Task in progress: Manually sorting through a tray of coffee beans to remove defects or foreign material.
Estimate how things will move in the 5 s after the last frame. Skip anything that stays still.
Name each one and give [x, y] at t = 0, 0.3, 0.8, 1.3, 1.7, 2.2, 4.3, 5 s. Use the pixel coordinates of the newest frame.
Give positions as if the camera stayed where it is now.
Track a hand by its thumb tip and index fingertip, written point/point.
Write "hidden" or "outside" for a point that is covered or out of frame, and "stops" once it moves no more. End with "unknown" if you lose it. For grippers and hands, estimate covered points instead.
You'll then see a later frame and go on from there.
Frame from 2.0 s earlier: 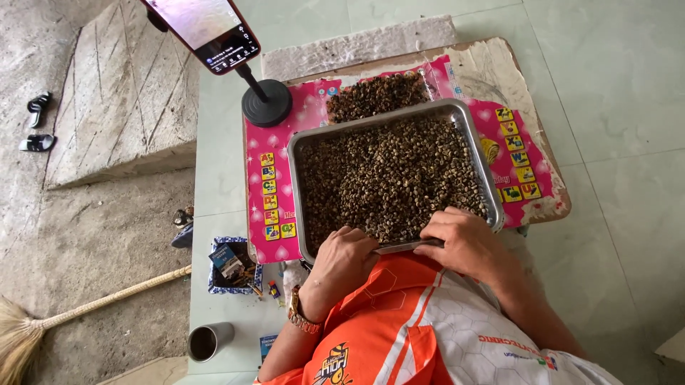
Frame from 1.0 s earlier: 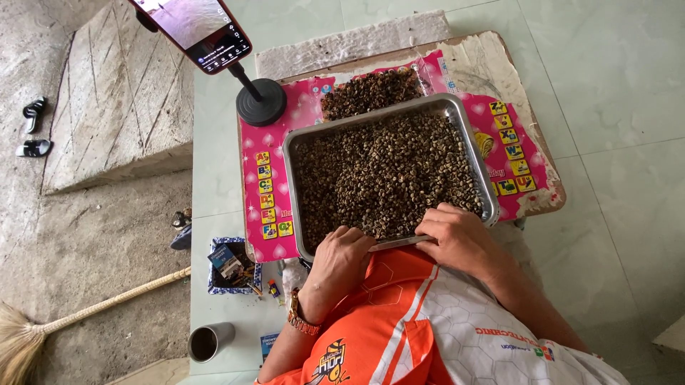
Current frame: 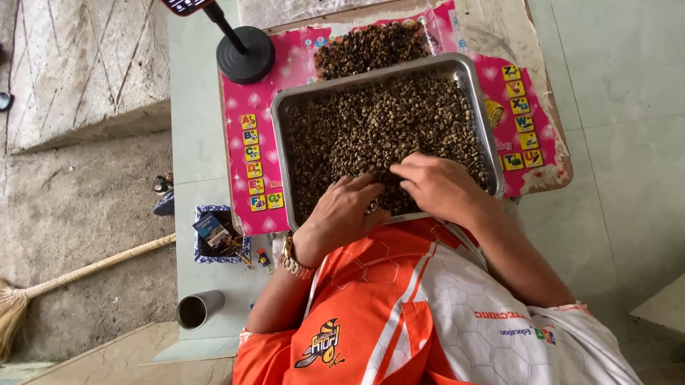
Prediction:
left hand: [385, 214]/[380, 189] [355, 214]/[354, 189] [353, 216]/[352, 198] [354, 218]/[352, 200] [347, 194]/[346, 191] [350, 174]/[348, 176] [321, 177]/[317, 157] [339, 155]/[348, 155]
right hand: [406, 184]/[398, 174] [424, 163]/[418, 157] [411, 147]/[404, 144] [404, 146]/[399, 145] [404, 139]/[404, 143] [425, 131]/[410, 128] [386, 75]/[388, 57] [403, 177]/[402, 165]

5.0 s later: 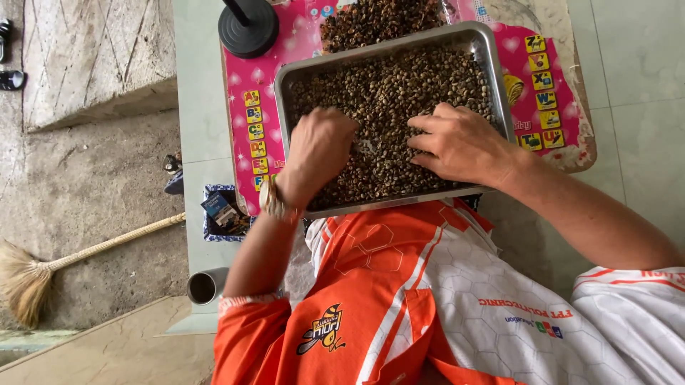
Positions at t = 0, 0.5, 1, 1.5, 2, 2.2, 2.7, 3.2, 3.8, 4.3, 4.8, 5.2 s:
loose greenish-brown coffee beans: [387, 123] [390, 115] [386, 122] [384, 121] [385, 122] [389, 134] [389, 134] [389, 134] [389, 134] [377, 118] [370, 136] [373, 127]
left hand: [346, 133]/[355, 133] [352, 116]/[355, 117] [337, 130]/[342, 121] [353, 129]/[358, 122] [353, 137]/[356, 131] [352, 136]/[360, 125] [358, 121]/[367, 110] [366, 123]/[363, 107] [332, 158]/[332, 136] [391, 194]/[372, 162] [289, 165]/[288, 149] [288, 167]/[285, 148]
right hand: [413, 158]/[413, 144] [410, 109]/[415, 107] [410, 115]/[412, 114] [407, 114]/[410, 118] [409, 113]/[410, 115] [417, 110]/[414, 111] [412, 114]/[407, 111] [378, 121]/[372, 115] [403, 18]/[406, 16] [393, 149]/[380, 125] [334, 90]/[322, 87] [371, 113]/[358, 116]

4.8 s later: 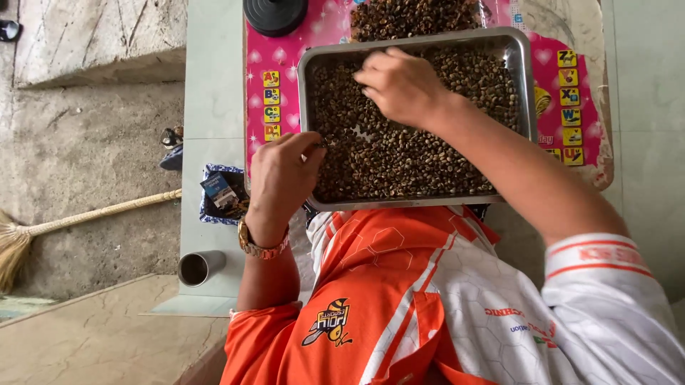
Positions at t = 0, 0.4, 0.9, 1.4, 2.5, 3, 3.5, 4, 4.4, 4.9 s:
loose greenish-brown coffee beans: [412, 134] [414, 125] [420, 123] [422, 118] [428, 100] [440, 117] [420, 110] [417, 107] [434, 105] [457, 111]
left hand: [318, 152]/[320, 137] [315, 155]/[315, 135] [356, 155]/[360, 149] [359, 167]/[356, 171] [428, 148]/[429, 155] [389, 142]/[398, 146] [388, 162]/[395, 154] [409, 152]/[429, 115] [385, 134]/[385, 134] [429, 109]/[436, 96]
right hand: [368, 82]/[356, 77] [401, 111]/[387, 112] [445, 116]/[438, 112] [444, 126]/[442, 124] [510, 127]/[500, 125] [489, 103]/[481, 104] [426, 126]/[429, 125] [450, 146]/[463, 126] [483, 132]/[484, 122] [455, 157]/[447, 138]

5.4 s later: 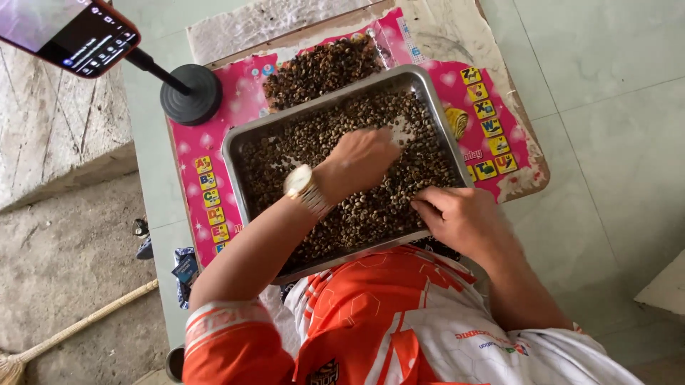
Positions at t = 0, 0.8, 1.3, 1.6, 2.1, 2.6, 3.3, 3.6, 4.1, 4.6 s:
loose greenish-brown coffee beans: [353, 187] [355, 183] [354, 178] [358, 175] [359, 176] [358, 172] [350, 174] [343, 165] [328, 187] [333, 172]
left hand: [379, 158]/[381, 156] [373, 146]/[372, 154] [355, 127]/[356, 129] [363, 110]/[365, 108] [369, 104]/[367, 109] [349, 101]/[350, 107] [340, 160]/[331, 133] [367, 239]/[352, 190] [327, 258]/[307, 220] [348, 266]/[327, 233]
right hand: [417, 202]/[419, 204] [402, 190]/[400, 180] [404, 191]/[402, 180] [402, 194]/[400, 182] [400, 195]/[396, 185] [398, 195]/[398, 181] [412, 176]/[409, 162] [388, 148]/[388, 133] [295, 69]/[303, 73] [344, 218]/[323, 197]

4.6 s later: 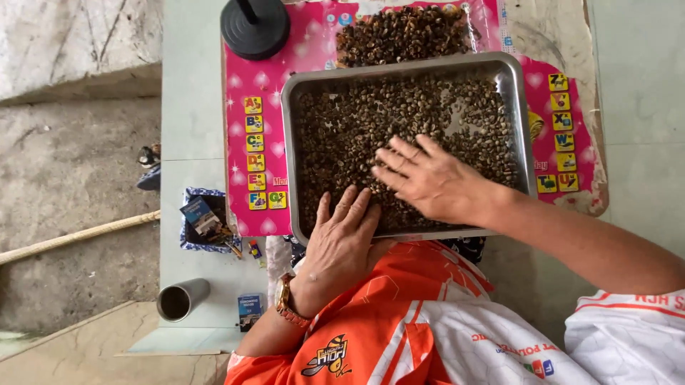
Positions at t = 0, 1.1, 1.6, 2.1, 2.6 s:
left hand: [395, 243]/[376, 206] [354, 147]/[351, 150] [342, 147]/[344, 147] [332, 145]/[340, 128] [336, 158]/[343, 164]
right hand: [395, 194]/[375, 169] [405, 132]/[408, 137] [411, 112]/[401, 112] [394, 116]/[403, 133] [438, 120]/[439, 123]

